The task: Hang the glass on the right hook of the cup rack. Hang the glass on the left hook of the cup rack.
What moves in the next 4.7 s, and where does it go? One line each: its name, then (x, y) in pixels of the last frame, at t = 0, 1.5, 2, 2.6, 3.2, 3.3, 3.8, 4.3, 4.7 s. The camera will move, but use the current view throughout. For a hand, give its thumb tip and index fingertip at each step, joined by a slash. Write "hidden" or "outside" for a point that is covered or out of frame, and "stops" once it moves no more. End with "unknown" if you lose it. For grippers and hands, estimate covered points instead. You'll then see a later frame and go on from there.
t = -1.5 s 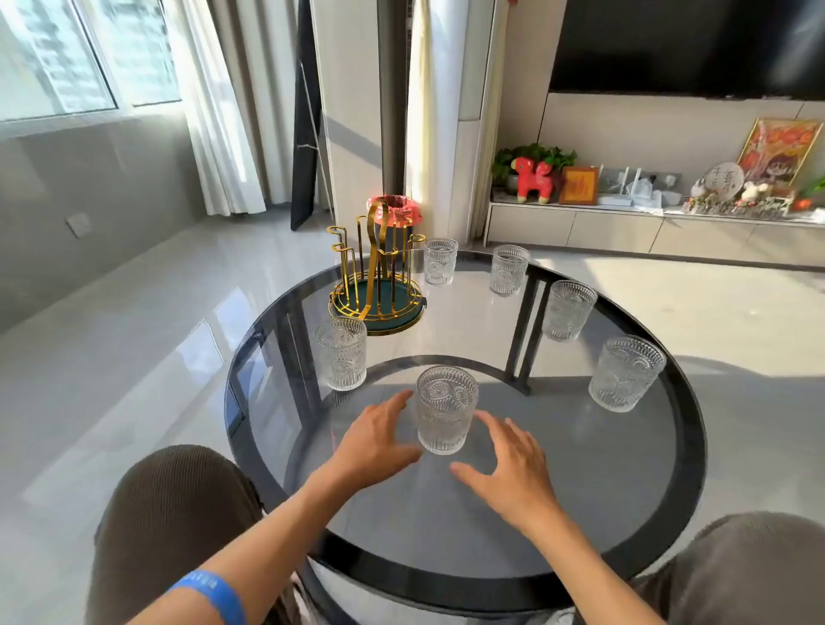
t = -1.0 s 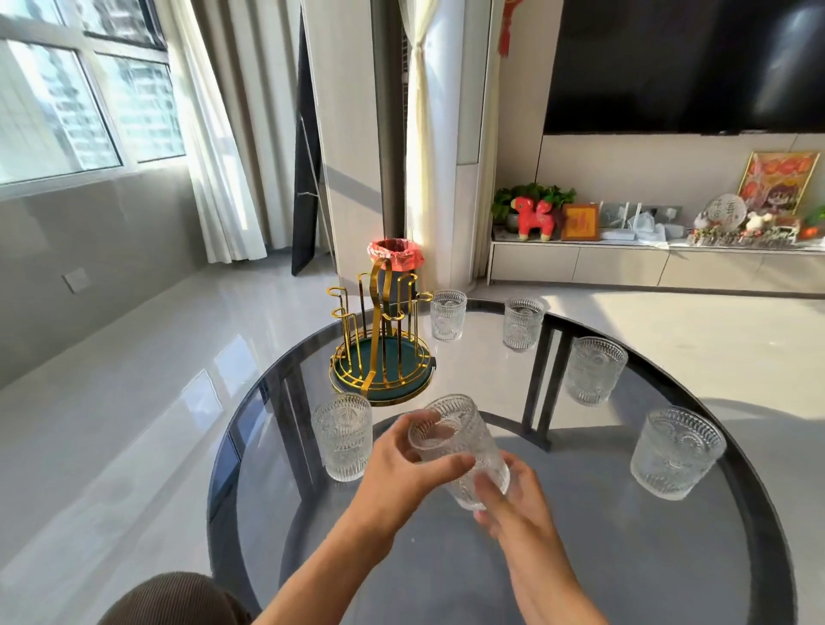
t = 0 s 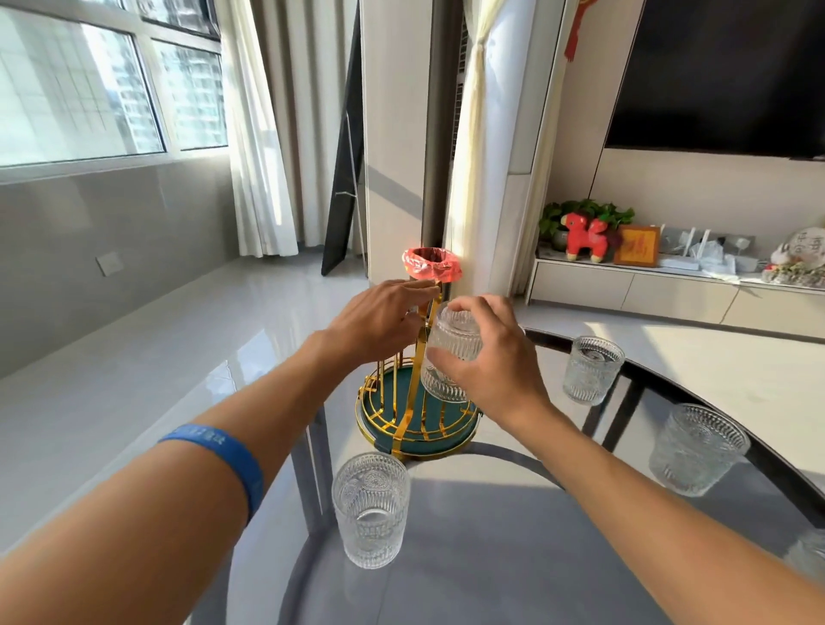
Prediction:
clear ribbed glass: (452, 353) (446, 389) stops
clear ribbed glass: (371, 509) (451, 511) (559, 357) (484, 349) (496, 369) stops
clear ribbed glass: (808, 557) (808, 557) (808, 557) (808, 557) (808, 557) (808, 557) (808, 557) outside (553, 534)
left hand: (412, 314)/(438, 287) (475, 575)/(453, 442) (425, 350)/(427, 327) (444, 301)/(436, 295) (488, 353)/(467, 300) (559, 447)/(544, 380) (570, 574)/(542, 504) (569, 580)/(538, 507) (500, 504)/(531, 505)
right hand: (428, 353)/(448, 312) (483, 480)/(427, 488) (565, 327)/(574, 332) (468, 359)/(473, 321) (527, 440)/(540, 386) (584, 532)/(589, 477) outside (771, 601)/outside (521, 581)/(542, 512)

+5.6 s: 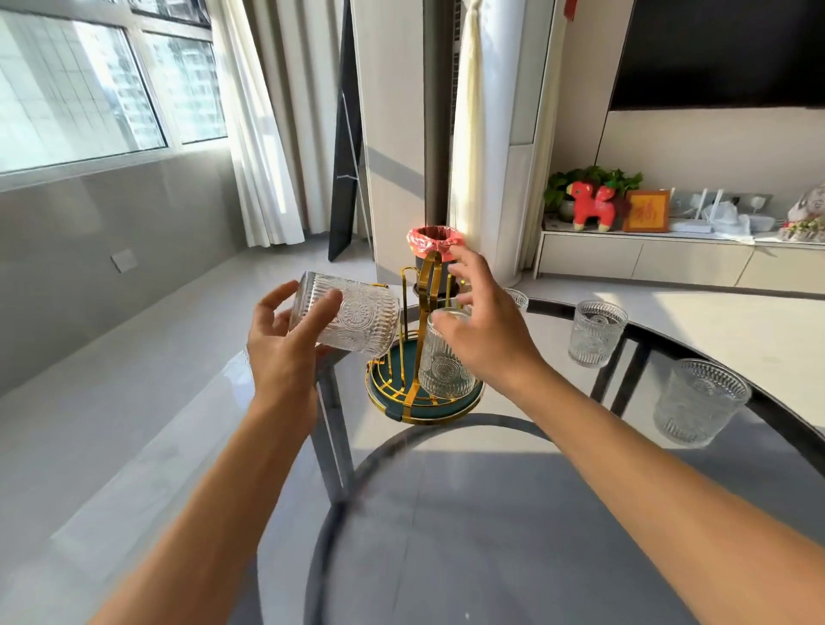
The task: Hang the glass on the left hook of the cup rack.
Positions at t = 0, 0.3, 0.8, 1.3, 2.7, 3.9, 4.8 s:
clear ribbed glass: (347, 314) (379, 307) (385, 345) stops
clear ribbed glass: (700, 402) (700, 402) (700, 402) (700, 402) (532, 368) (370, 288) (369, 297)
left hand: (345, 298)/(309, 281) (411, 308)/(378, 268) (406, 339)/(382, 308) (441, 352)/(422, 321) (478, 368)/(511, 375) (392, 280)/(367, 282) (523, 436)/(533, 409)
right hand: (436, 312)/(438, 253) (449, 305)/(419, 258) (448, 305)/(417, 259) (543, 381)/(517, 348) (515, 389)/(525, 351) (437, 265)/(428, 262) (572, 413)/(569, 401)

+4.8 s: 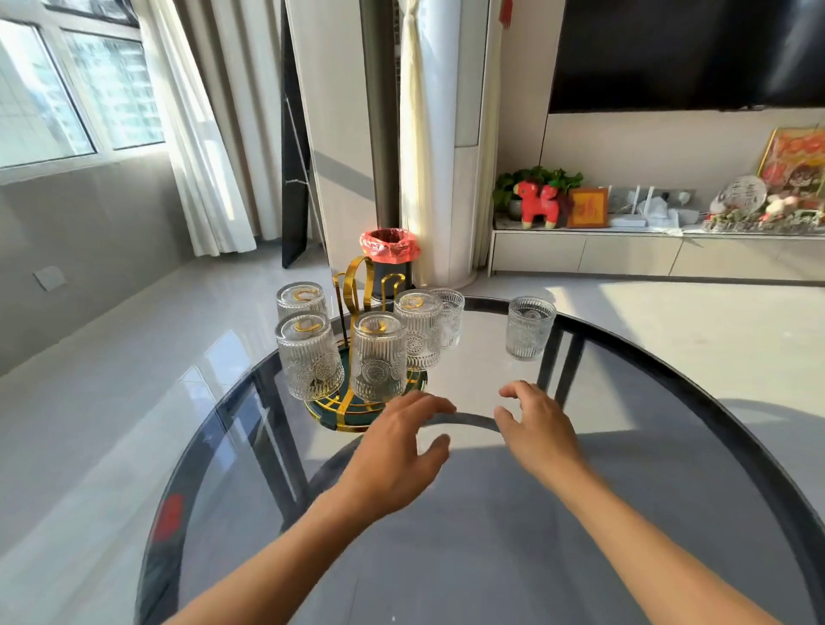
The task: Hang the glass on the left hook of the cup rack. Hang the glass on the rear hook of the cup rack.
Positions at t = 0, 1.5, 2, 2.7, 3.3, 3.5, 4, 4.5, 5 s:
clear ribbed glass: (528, 327) (522, 304) (446, 236) (394, 275) (395, 290) stops
clear ribbed glass: (449, 317) (449, 317) (449, 317) (449, 317) (449, 317) (449, 317) (449, 317) (452, 311) (464, 265)
left hand: (450, 436)/(459, 409) (489, 438)/(482, 406) (355, 309)/(355, 281) (356, 300)/(358, 264) (363, 307)/(359, 267) (415, 345)/(427, 323) (466, 457)/(473, 416) (464, 456)/(471, 416) (459, 414)/(466, 397)
right hand: (502, 408)/(502, 397) (501, 324)/(533, 290) (423, 212)/(473, 203) (376, 282)/(387, 254) (396, 272)/(401, 287) (463, 308)/(457, 316) (466, 373)/(487, 346) (429, 342)/(455, 315) (456, 277)/(490, 251)

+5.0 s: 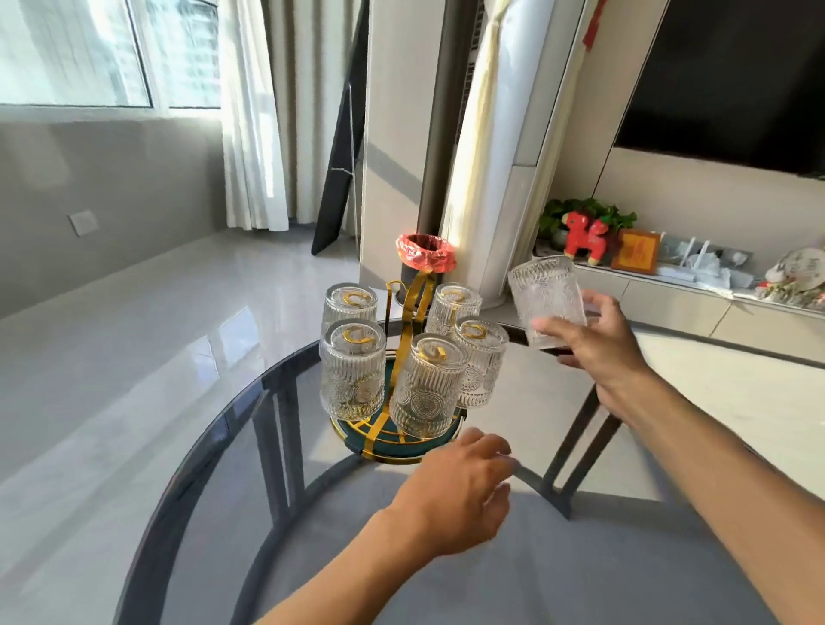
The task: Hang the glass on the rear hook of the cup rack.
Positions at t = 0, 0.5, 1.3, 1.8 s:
clear ribbed glass: (548, 302) (419, 212) (383, 282) (390, 296)
left hand: (513, 477)/(520, 455) (352, 281)/(345, 254) (357, 335)/(356, 345) (354, 331)/(355, 343)
right hand: (534, 313)/(572, 288) (405, 228)/(455, 184) (374, 295)/(392, 255) (385, 295)/(399, 275)

